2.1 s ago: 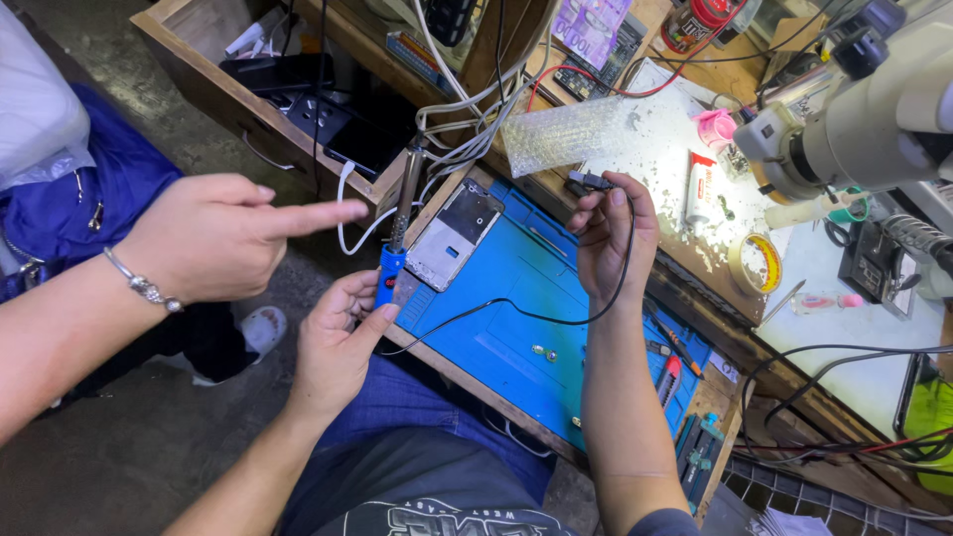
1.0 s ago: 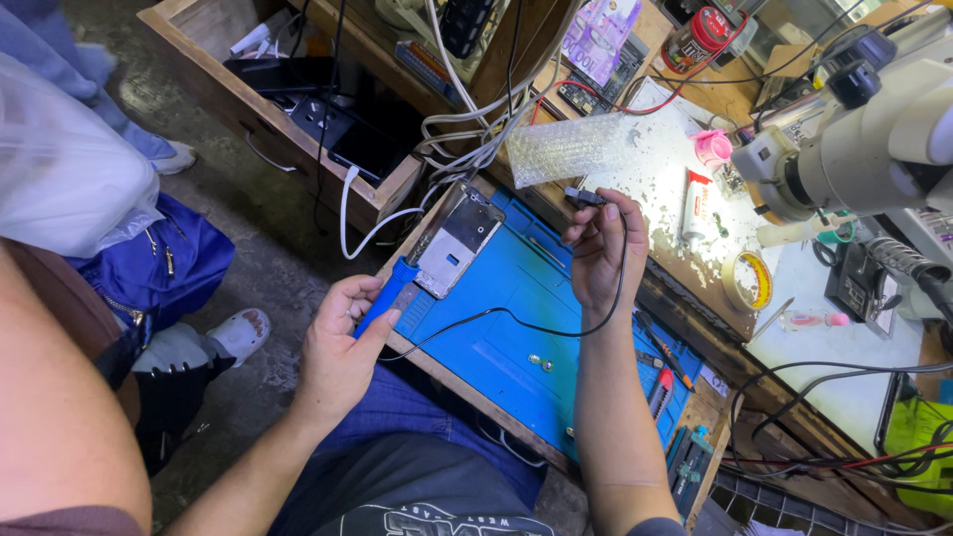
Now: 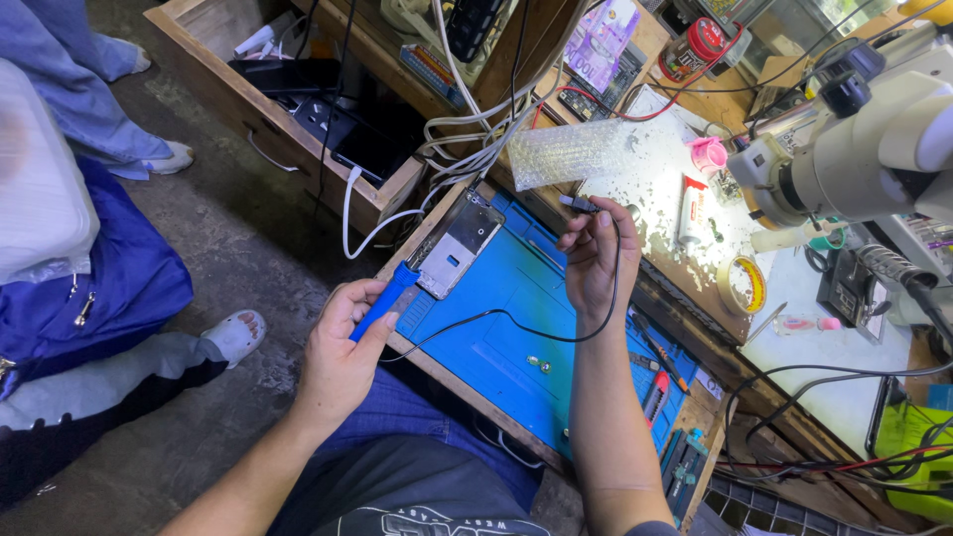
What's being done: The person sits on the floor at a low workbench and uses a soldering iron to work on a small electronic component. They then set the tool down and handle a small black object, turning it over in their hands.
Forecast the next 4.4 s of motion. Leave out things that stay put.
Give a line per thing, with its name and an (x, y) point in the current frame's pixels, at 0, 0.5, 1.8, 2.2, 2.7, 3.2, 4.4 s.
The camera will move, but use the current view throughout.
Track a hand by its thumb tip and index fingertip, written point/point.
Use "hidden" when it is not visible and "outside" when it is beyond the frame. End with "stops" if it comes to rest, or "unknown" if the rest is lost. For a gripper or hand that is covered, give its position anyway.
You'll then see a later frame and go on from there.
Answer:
blue-handled soldering iron with black cord: (405, 274) (405, 274) (336, 248) (319, 222) (339, 224) (335, 235) (346, 223)
left hand: (393, 315)/(388, 287) (392, 316)/(388, 289) (354, 292)/(359, 273) (338, 261)/(337, 243) (358, 263)/(356, 248) (353, 276)/(352, 259) (359, 268)/(360, 252)
right hand: (605, 214)/(595, 202) (603, 214)/(593, 200) (601, 9)/(595, 4) outside outside outside (579, 30)/(576, 25)

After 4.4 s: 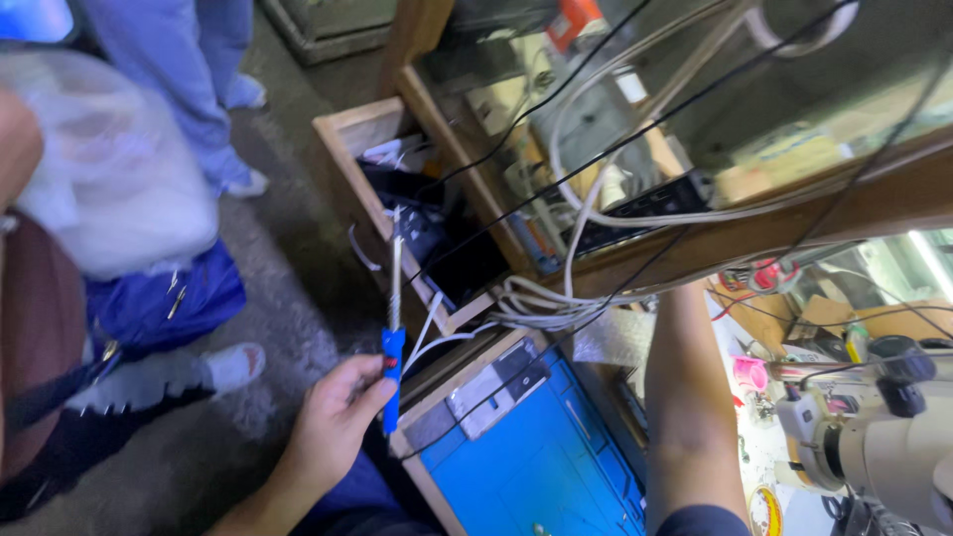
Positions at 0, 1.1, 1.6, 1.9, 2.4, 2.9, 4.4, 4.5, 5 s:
blue-handled soldering iron with black cord: (393, 337) (395, 379) (390, 374) (385, 366) (373, 368) (366, 372) (308, 382) (286, 392) (292, 432)
left hand: (389, 385)/(394, 367) (394, 427)/(394, 409) (385, 423)/(391, 403) (380, 415)/(387, 395) (369, 417)/(377, 399) (362, 421)/(368, 399) (306, 424)/(326, 388) (299, 421)/(314, 387) (278, 453)/(288, 419)
right hand: (645, 230)/(643, 224) (641, 361)/(647, 345) (618, 398)/(622, 379) (610, 421)/(614, 402) (601, 435)/(605, 417) (592, 440)/(598, 421) (578, 474)/(585, 452) (582, 481)/(588, 461) (576, 486)/(583, 468)

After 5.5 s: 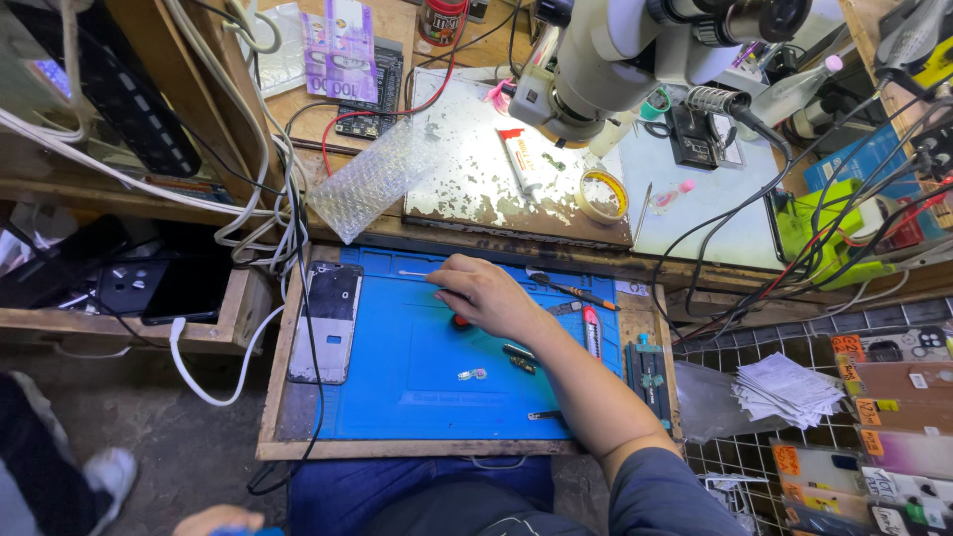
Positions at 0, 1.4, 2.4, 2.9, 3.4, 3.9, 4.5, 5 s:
blue-handled soldering iron with black cord: (238, 532) outside (328, 433) (391, 409) (481, 411) (575, 390) (759, 178) (734, 95)
left hand: (266, 518)/(243, 498) outside (357, 484)/(342, 451) (411, 457)/(403, 430) (467, 468)/(471, 427) (549, 446)/(560, 418) (469, 476)/(470, 460) (451, 443)/(453, 432)
right hand: (438, 299)/(430, 281) (459, 433)/(451, 423) (476, 481)/(465, 470) (442, 492)/(422, 496) (459, 480)/(475, 486) (547, 445)/(573, 437) (767, 183)/(774, 180) (749, 80)/(748, 94)

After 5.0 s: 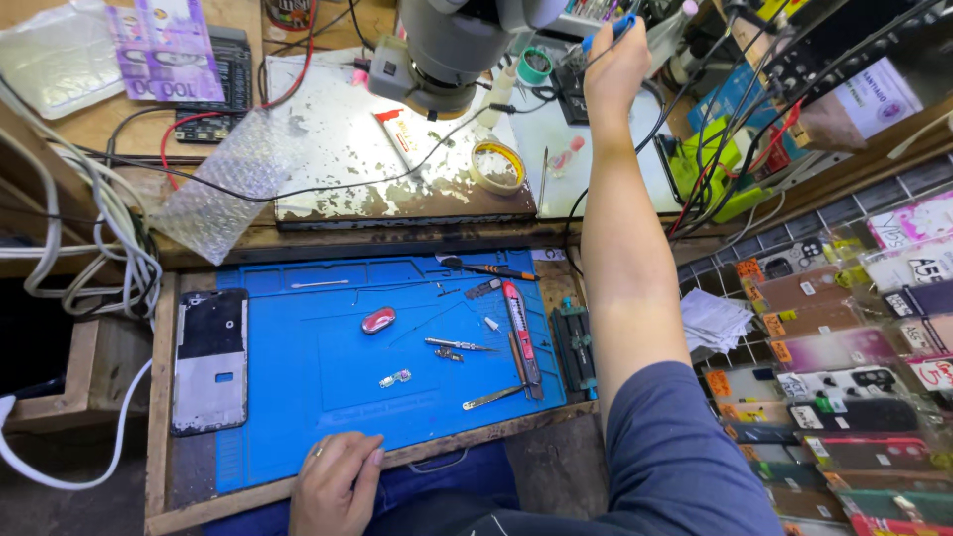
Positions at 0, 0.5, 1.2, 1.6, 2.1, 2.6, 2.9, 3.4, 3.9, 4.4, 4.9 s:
blue-handled soldering iron with black cord: (599, 39) (587, 33) (585, 30) (592, 25) (626, 130) (435, 334) (342, 402) (296, 436) (264, 457) (250, 464) (248, 465)
left hand: (377, 451)/(377, 440) (381, 456)/(379, 441) (383, 456)/(380, 442) (384, 456)/(380, 442) (382, 461)/(381, 445) (370, 467)/(369, 443) (349, 492)/(343, 455) (325, 500)/(312, 476) (307, 498)/(294, 463) (294, 502)/(282, 467) (291, 503)/(280, 471)
right hand: (609, 21)/(611, 36) (595, 15)/(599, 26) (594, 12)/(598, 24) (607, 2)/(608, 16) (634, 163)/(644, 150) (445, 382)/(455, 381) (362, 446)/(361, 451) (326, 471)/(317, 479) (303, 483)/(286, 493) (287, 496)/(268, 505) (285, 497)/(262, 510)

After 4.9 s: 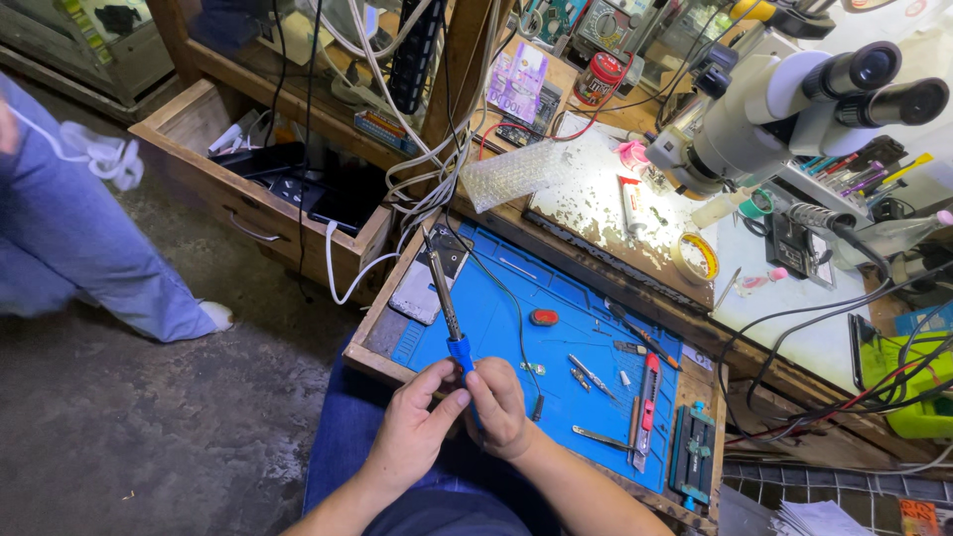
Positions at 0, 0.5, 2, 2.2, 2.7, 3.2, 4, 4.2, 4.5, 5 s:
blue-handled soldering iron with black cord: (459, 347) (458, 347) (352, 328) (357, 331) (366, 337) (369, 341) (368, 342) (367, 342) (316, 327) (250, 299)
left hand: (467, 392)/(468, 368) (466, 393)/(469, 371) (362, 381)/(356, 346) (364, 384)/(357, 348) (372, 391)/(362, 354) (373, 394)/(363, 358) (374, 397)/(363, 361) (373, 397)/(364, 360) (322, 380)/(311, 349) (256, 341)/(244, 321)
right hand: (458, 389)/(468, 374) (458, 389)/(466, 374) (450, 367)/(445, 336) stops

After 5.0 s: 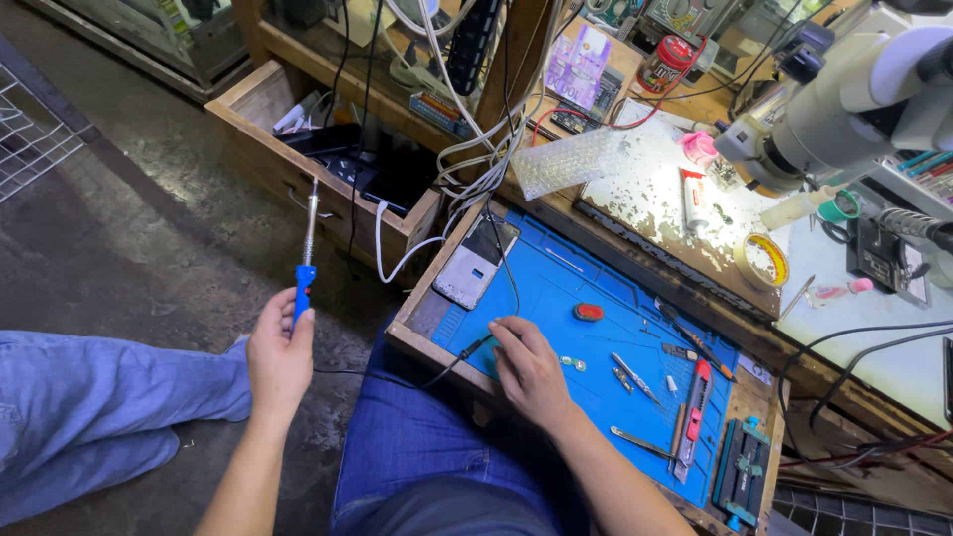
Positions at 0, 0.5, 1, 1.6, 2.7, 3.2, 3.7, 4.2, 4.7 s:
blue-handled soldering iron with black cord: (305, 272) (308, 274) (308, 278) (310, 286) (334, 336) (338, 338) (344, 343) (378, 505) (383, 395)
left hand: (309, 313)/(299, 294) (309, 312)/(296, 289) (306, 315)/(296, 293) (305, 323)/(310, 306) (313, 377)/(345, 357) (313, 377)/(347, 358) (319, 381)/(353, 362) (371, 501)/(392, 497) (379, 517)/(401, 535)

